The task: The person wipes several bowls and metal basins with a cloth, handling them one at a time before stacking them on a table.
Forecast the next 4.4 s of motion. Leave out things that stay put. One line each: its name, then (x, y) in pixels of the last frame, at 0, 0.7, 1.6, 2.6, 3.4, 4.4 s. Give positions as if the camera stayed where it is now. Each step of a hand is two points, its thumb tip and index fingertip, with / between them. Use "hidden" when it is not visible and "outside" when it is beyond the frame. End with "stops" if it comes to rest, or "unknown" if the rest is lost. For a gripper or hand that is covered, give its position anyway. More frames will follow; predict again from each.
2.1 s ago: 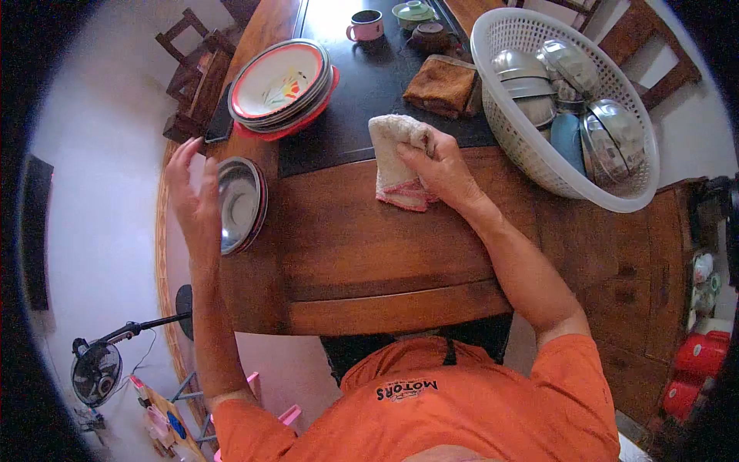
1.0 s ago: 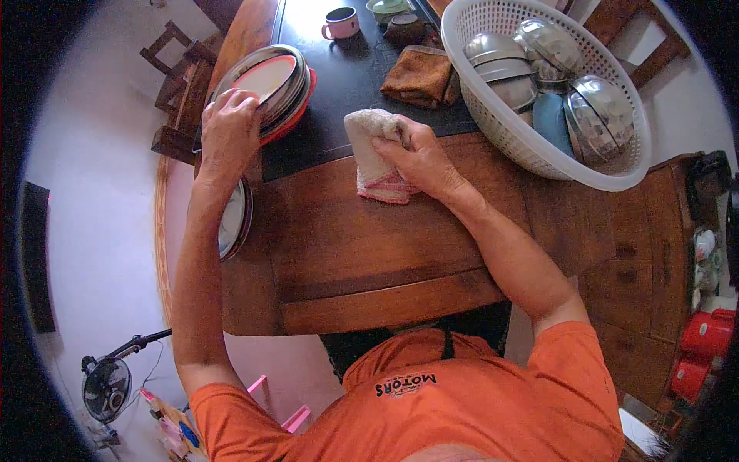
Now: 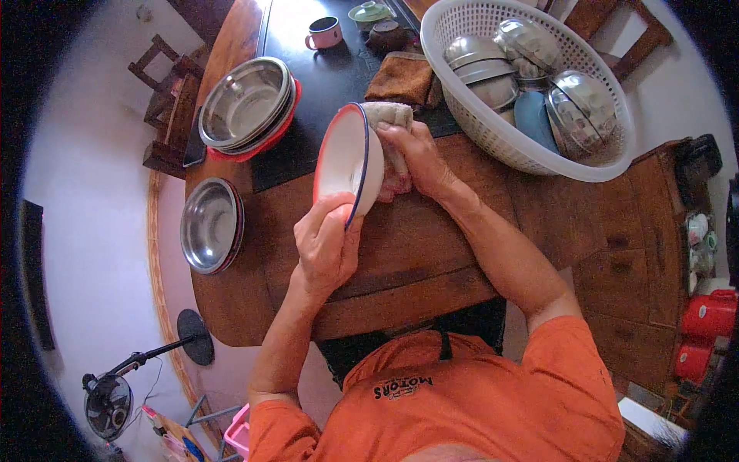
white enamel bowl with red rim and flower pattern: (349, 164) (348, 170) (283, 171) (334, 221) (334, 193) (341, 191)
white dishcloth with pink edging: (391, 136) (394, 124) (334, 207) (326, 189) (362, 150) (369, 144)
left hand: (358, 209)/(354, 207) (379, 223)/(361, 215) (223, 189)/(280, 154) (285, 163)/(336, 147) (278, 159)/(322, 148) (283, 157)/(321, 153)
right hand: (381, 128)/(367, 130) (382, 135)/(372, 133) (354, 248)/(321, 241) (334, 218)/(308, 163) (360, 173)/(355, 128) (364, 166)/(365, 125)

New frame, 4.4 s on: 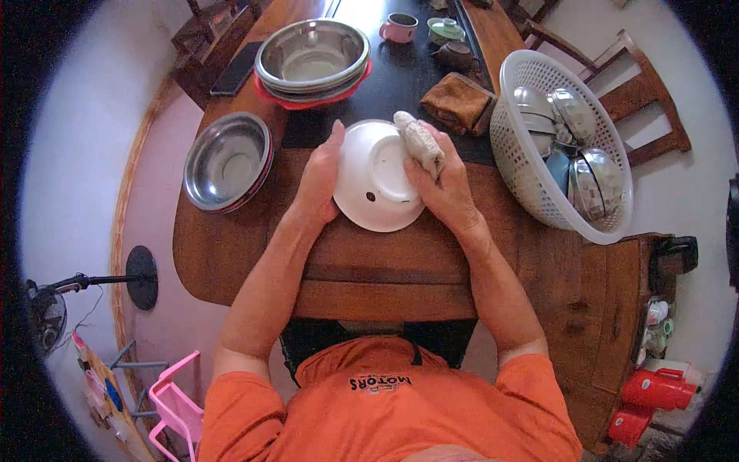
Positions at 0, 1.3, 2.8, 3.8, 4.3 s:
left hand: (338, 122)/(370, 134) (341, 124)/(374, 135) (338, 128)/(368, 134) (350, 128)/(375, 136) (353, 127)/(377, 137)

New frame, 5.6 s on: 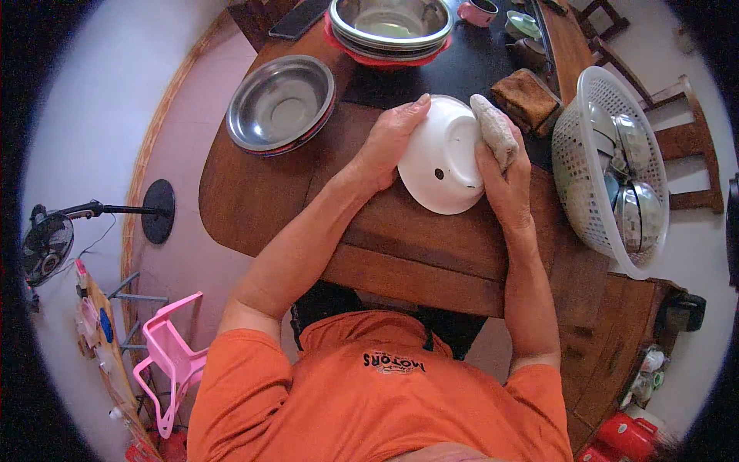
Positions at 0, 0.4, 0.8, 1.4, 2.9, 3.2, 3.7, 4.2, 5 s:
white enamel bowl with red rim and flower pattern: (442, 155) (443, 155) (442, 156) (443, 156) (444, 157) (444, 157) (441, 159) (453, 129) (451, 154)
white dishcloth with pink edging: (494, 131) (496, 131) (495, 130) (494, 131) (496, 131) (497, 132) (490, 138) (432, 176) (469, 158)
left hand: (424, 99)/(444, 112) (427, 101)/(445, 110) (427, 101)/(444, 112) (428, 100)/(446, 112) (428, 98)/(446, 113) (425, 95)/(447, 115) (426, 96)/(450, 118) (420, 98)/(455, 129) (447, 131)/(459, 135)
right hand: (480, 145)/(496, 114) (480, 146)/(497, 113) (479, 145)/(496, 113) (480, 147)/(496, 114) (480, 147)/(497, 114) (477, 148)/(500, 113) (479, 150)/(499, 112) (425, 208)/(420, 163) (460, 182)/(471, 136)

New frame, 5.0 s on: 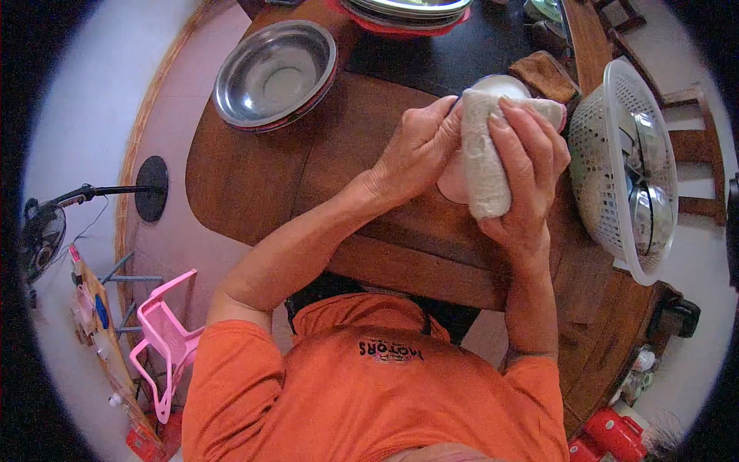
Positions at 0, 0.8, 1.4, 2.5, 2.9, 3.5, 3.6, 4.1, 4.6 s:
white enamel bowl with red rim and flower pattern: (468, 136) (491, 140) (483, 135) (486, 134) (483, 141) (481, 152) (482, 153) (470, 147) (477, 139)
white dishcloth with pink edging: (491, 144) (546, 118) (537, 117) (532, 119) (531, 106) (543, 106) (545, 105) (534, 110) (539, 113)
left hand: (466, 111)/(476, 116) (482, 123)/(486, 135) (466, 119)/(476, 124) (488, 201)/(473, 185) (484, 206)/(476, 193) (485, 232)/(465, 204) (485, 235)/(464, 205) (483, 212)/(460, 182) (483, 202)/(490, 131)
right hand: (477, 170)/(495, 120) (528, 133)/(532, 108) (524, 125)/(521, 103) (523, 125)/(498, 128) (540, 121)/(509, 118) (554, 124)/(525, 116) (547, 126)/(524, 117) (526, 139)/(519, 121) (523, 140)/(520, 121)

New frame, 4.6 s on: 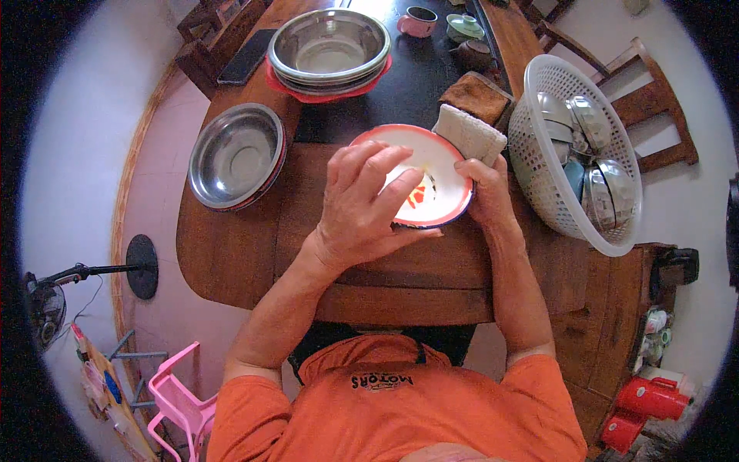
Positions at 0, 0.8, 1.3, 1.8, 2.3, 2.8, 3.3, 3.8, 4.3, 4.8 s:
white enamel bowl with red rim and flower pattern: (416, 177) (415, 146) (404, 151) (391, 153) (391, 157) (405, 159) (401, 172) (389, 157) (393, 155) (398, 176)
white dishcloth with pink edging: (470, 134) (479, 131) (478, 135) (451, 142) (444, 156) (450, 152) (445, 159) (435, 156) (443, 157) (446, 158)
left hand: (430, 231)/(417, 170) (423, 195)/(350, 106) (363, 133)/(367, 113) (357, 132)/(359, 112) (354, 134)/(360, 111) (356, 135)/(365, 113) (364, 138)/(383, 134) (344, 137)/(361, 123) (343, 137)/(357, 116) (369, 142)/(382, 140)
right hand: (460, 163)/(456, 146) (467, 160)/(461, 145) (461, 158)/(464, 136) (441, 165)/(454, 122) (463, 153)/(447, 124) (441, 163)/(448, 131) (442, 166)/(442, 135) (432, 167)/(438, 132) (435, 168)/(443, 134) (441, 165)/(438, 139)

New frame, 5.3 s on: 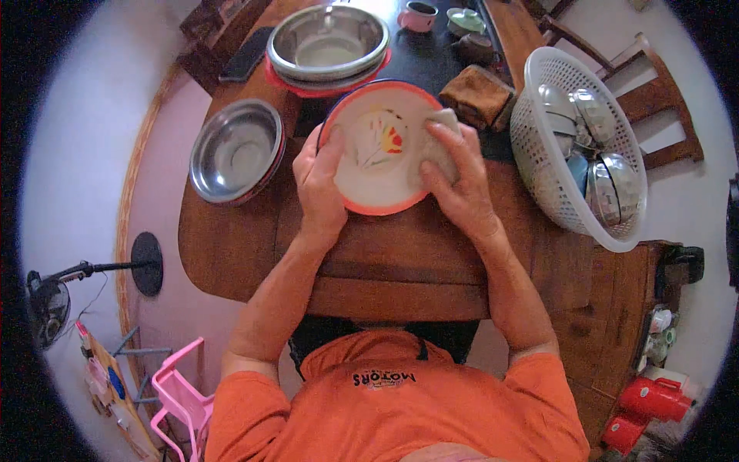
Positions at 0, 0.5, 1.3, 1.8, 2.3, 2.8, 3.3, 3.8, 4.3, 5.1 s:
white enamel bowl with red rim and flower pattern: (382, 147) (389, 137) (395, 152) (381, 145) (359, 130) (372, 125) (397, 146) (384, 141) (353, 119) (328, 104)
white dishcloth with pink edging: (434, 148) (442, 149) (446, 148) (435, 149) (409, 159) (421, 153) (430, 149) (438, 146) (410, 158) (444, 134)
left hand: (340, 129)/(354, 119) (336, 129)/(345, 111) (349, 138)/(362, 125) (326, 137)/(338, 123) (300, 133)/(312, 119) (317, 126)/(320, 110) (354, 135)/(365, 121) (339, 134)/(350, 121) (296, 134)/(307, 118) (280, 146)/(271, 125)
right hand: (428, 166)/(433, 127) (431, 165)/(441, 129) (436, 163)/(443, 129) (421, 171)/(433, 129) (395, 197)/(413, 134) (405, 183)/(426, 129) unknown

